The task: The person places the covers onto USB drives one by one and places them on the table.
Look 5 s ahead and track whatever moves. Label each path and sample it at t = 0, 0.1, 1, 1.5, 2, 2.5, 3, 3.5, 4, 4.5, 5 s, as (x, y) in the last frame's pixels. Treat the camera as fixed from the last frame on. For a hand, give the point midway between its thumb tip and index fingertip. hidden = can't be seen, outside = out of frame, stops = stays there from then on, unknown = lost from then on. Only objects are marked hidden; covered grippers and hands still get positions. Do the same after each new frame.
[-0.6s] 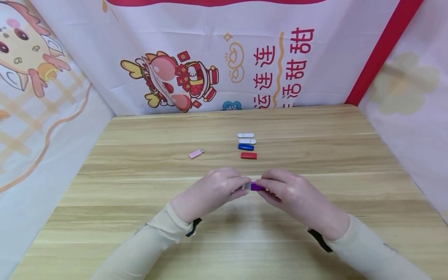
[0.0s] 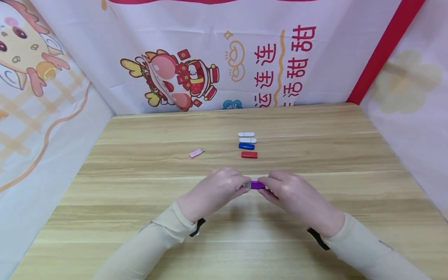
purple USB drive: (257, 185) (256, 185) (258, 162) stops
clear USB cap: (248, 185) (249, 185) (251, 159) stops
pink USB drive: (197, 152) (197, 152) (197, 152) (197, 152) (195, 153) (194, 153) (195, 153) (199, 155) (212, 168) (242, 195) (259, 208)
clear USB cap: hidden hidden hidden hidden hidden hidden hidden hidden hidden (273, 188) (273, 206)
left hand: (247, 187) (247, 187) (250, 164) (242, 162) (209, 148) (194, 156) (195, 156) (198, 159) (215, 170) (242, 195) (252, 206)
right hand: (255, 188) (254, 189) (257, 166) (252, 162) (234, 163) (205, 171) (207, 172) (217, 164) (243, 167) (266, 190) (266, 206)

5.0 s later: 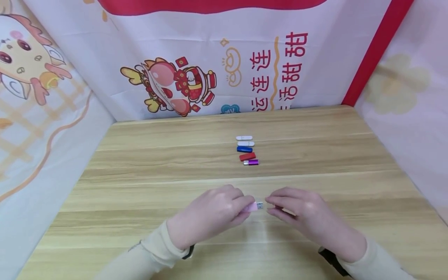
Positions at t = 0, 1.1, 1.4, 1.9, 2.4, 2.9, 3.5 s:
pink USB drive: (253, 206) (255, 208) (255, 207) (252, 205) (252, 202) (251, 195) (251, 180)
clear USB cap: (269, 205) (266, 208) (263, 208) (261, 205) (259, 202) (259, 195) (258, 179)
left hand: (249, 206) (250, 209) (245, 209) (246, 208) (248, 205) (247, 199) (248, 183)
right hand: (262, 206) (259, 208) (256, 209) (253, 207) (251, 203) (250, 197) (250, 182)

